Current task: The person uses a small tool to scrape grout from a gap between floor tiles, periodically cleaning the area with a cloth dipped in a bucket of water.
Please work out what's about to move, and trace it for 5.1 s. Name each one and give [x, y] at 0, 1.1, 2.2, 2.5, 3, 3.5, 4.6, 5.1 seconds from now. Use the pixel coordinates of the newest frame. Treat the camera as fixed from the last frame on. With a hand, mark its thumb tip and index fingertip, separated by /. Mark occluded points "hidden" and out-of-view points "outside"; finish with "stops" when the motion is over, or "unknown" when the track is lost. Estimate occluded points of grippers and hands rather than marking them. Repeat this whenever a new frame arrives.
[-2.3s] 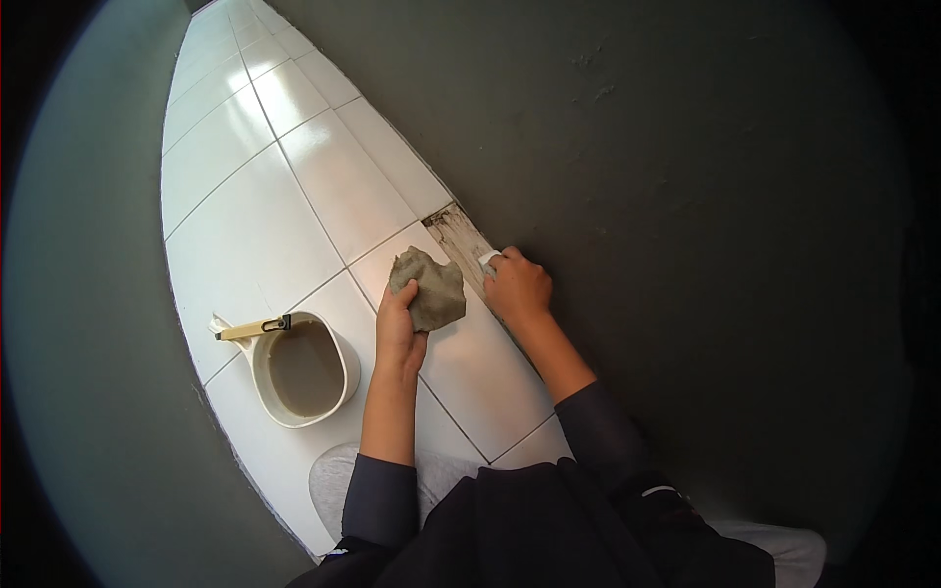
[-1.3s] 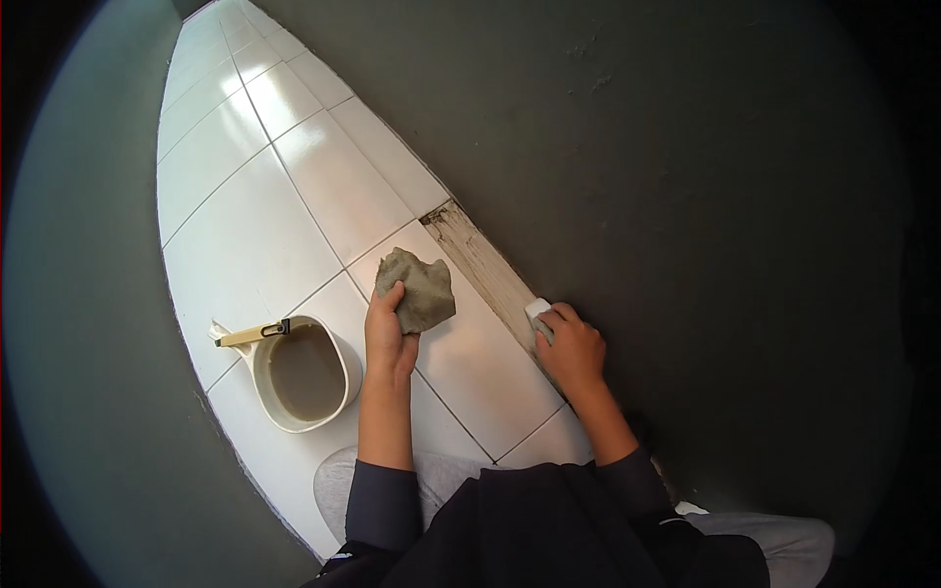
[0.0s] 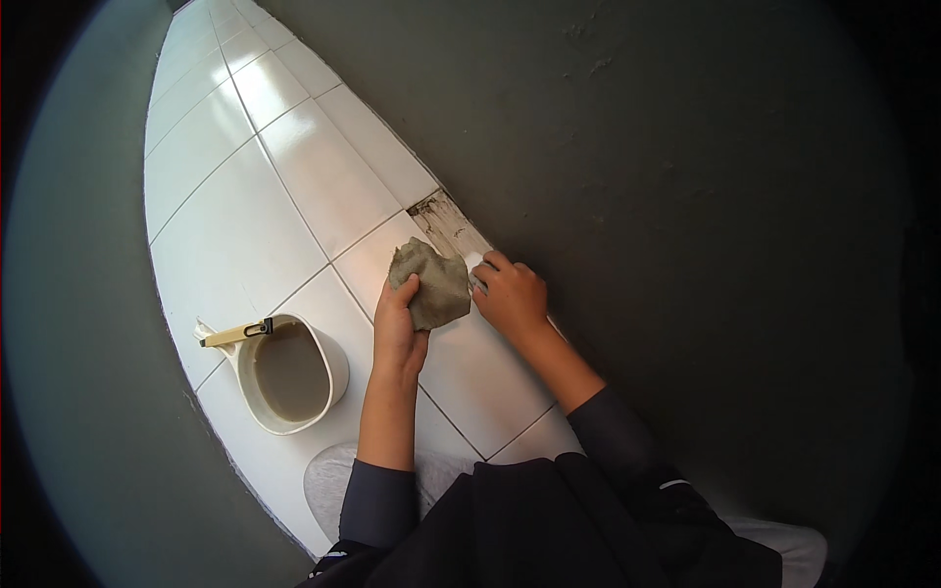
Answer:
gray-green cloth: [432, 284] [428, 316] [469, 326] [469, 320] [420, 315] stops
small white scrubbing tool: [479, 272] [517, 334] [541, 363] [489, 281] [544, 366] [459, 232] [459, 224] [525, 334]
left hand: [413, 273]/[414, 254] [412, 308]/[413, 286] [454, 321]/[449, 296] [453, 315]/[449, 291] [403, 313]/[394, 291] stops
right hand: [481, 290]/[479, 276] [527, 358]/[524, 347] [549, 388]/[545, 372] [499, 301]/[497, 294] [556, 393]/[549, 376] [465, 247]/[460, 235] [466, 237]/[464, 223] [538, 361]/[532, 345]

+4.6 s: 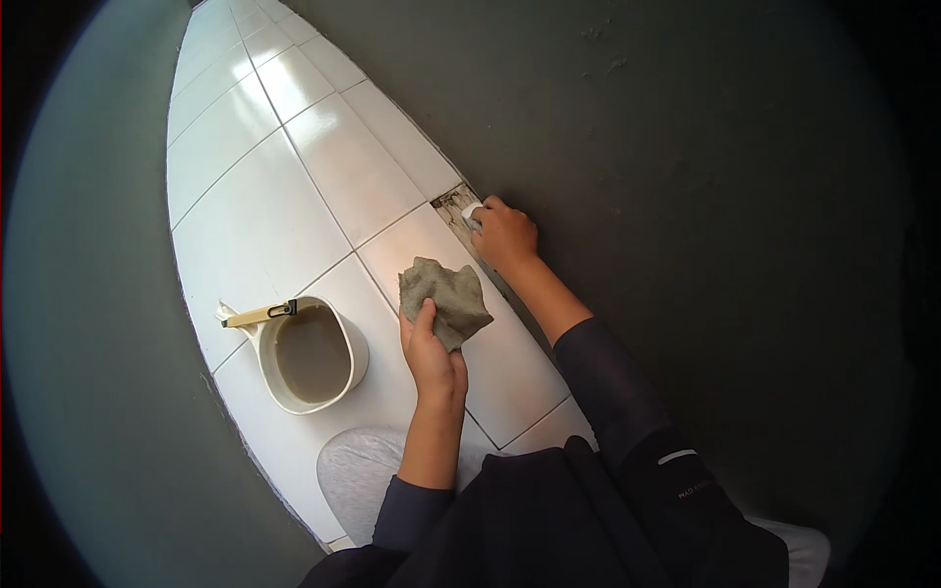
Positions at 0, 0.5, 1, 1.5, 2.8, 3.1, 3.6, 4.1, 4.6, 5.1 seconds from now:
small white scrubbing tool: [475, 218] [537, 325] [447, 210] [553, 342] [485, 254] [450, 207] [547, 337] [467, 210] [567, 335] [472, 217]
right hand: [482, 230]/[480, 217] [549, 353]/[544, 337] [456, 224]/[452, 212] [557, 366]/[555, 349] [492, 276]/[490, 261] [462, 214]/[454, 208] [551, 361]/[551, 345] [474, 223]/[472, 212] [566, 355]/[569, 339] [482, 225]/[477, 216]

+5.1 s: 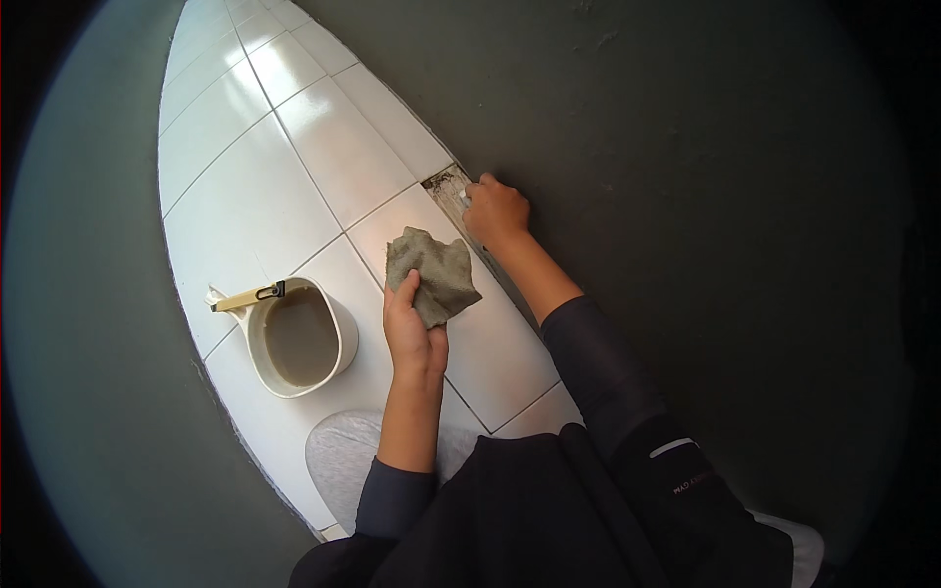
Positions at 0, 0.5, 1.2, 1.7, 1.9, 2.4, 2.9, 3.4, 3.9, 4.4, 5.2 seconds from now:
gray-green cloth: [432, 273] [455, 287] [471, 372] [484, 372] [478, 376] [488, 384] [521, 387] [492, 375] [502, 371] [514, 374] [516, 377]
small white scrubbing tool: [468, 198] [559, 349] [566, 359] [531, 295] [548, 336] [520, 291] [549, 342] [543, 333] [509, 285] [561, 351] [565, 342]
left hand: [411, 269]/[411, 251] [434, 279]/[440, 263] [453, 368]/[459, 342] [473, 372]/[463, 343] [467, 376]/[458, 349] [478, 383]/[470, 356] [511, 388]/[507, 367] [481, 373]/[476, 356] [492, 371]/[486, 355] [503, 373]/[501, 360] [507, 375]/[506, 363]
right hand: [477, 207]/[473, 197] [557, 370]/[559, 355] [568, 381]/[567, 369] [537, 310]/[534, 300] [552, 359]/[551, 348] [524, 309]/[523, 303] [554, 370]/[553, 355] [551, 361]/[548, 345] [518, 299]/[514, 292] [564, 375]/[562, 359] [564, 368]/[566, 352]

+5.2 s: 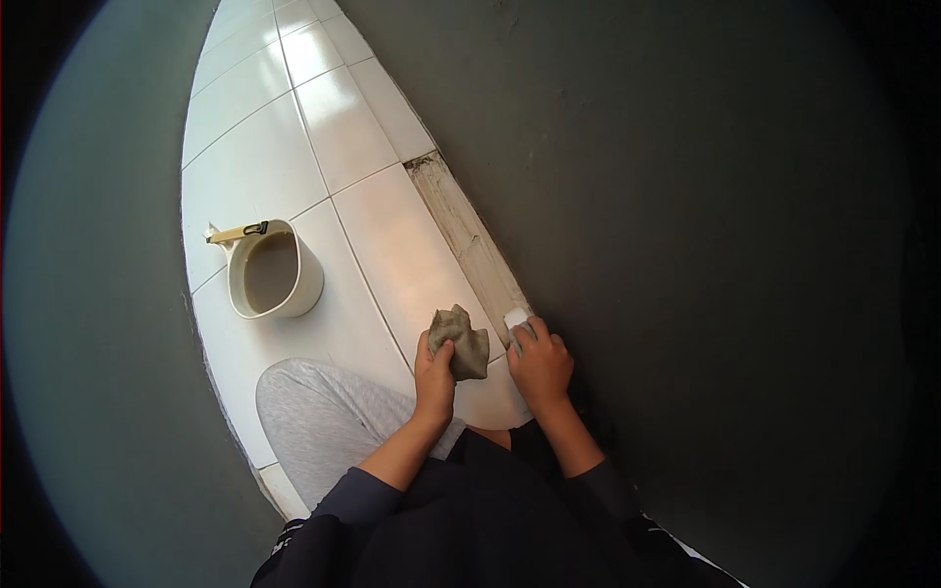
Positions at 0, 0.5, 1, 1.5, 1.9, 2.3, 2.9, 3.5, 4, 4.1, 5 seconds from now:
small white scrubbing tool: [518, 323] [528, 317] [499, 263] [517, 298] [524, 313] [503, 275] [519, 301] [524, 326] [490, 251] [503, 276] [500, 307]
right hand: [514, 349]/[518, 333] [524, 339]/[527, 328] [495, 277]/[499, 272] [511, 319]/[518, 306] [517, 336]/[524, 324] [499, 291]/[501, 282] [516, 320]/[521, 311] [517, 349]/[523, 334] [489, 266]/[493, 255] [503, 293]/[506, 281] [502, 330]/[502, 314]

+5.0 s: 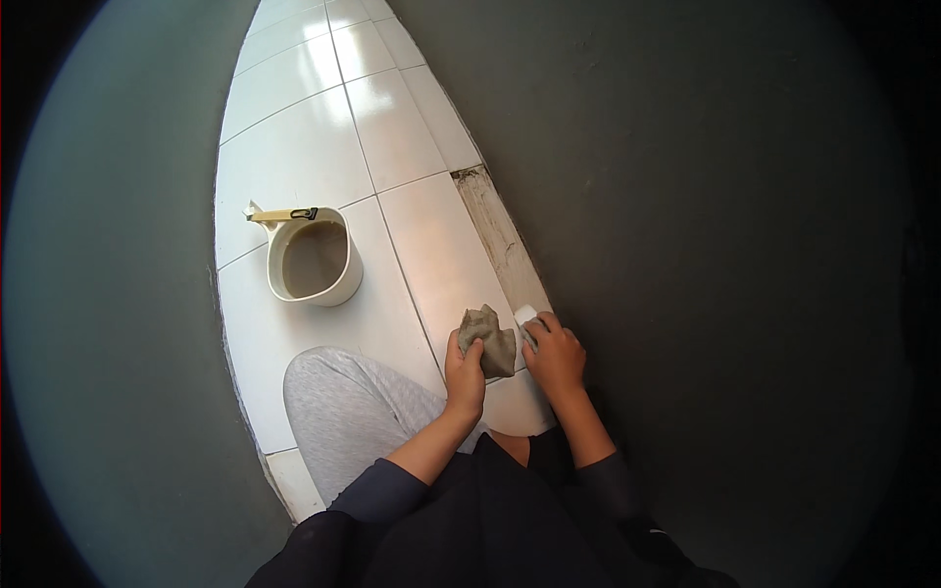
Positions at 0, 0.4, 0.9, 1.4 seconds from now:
small white scrubbing tool: [528, 322] [507, 272] [536, 345] [493, 243]
right hand: [528, 345]/[529, 329] [509, 290]/[509, 276] [537, 369]/[539, 355] [498, 257]/[498, 249]

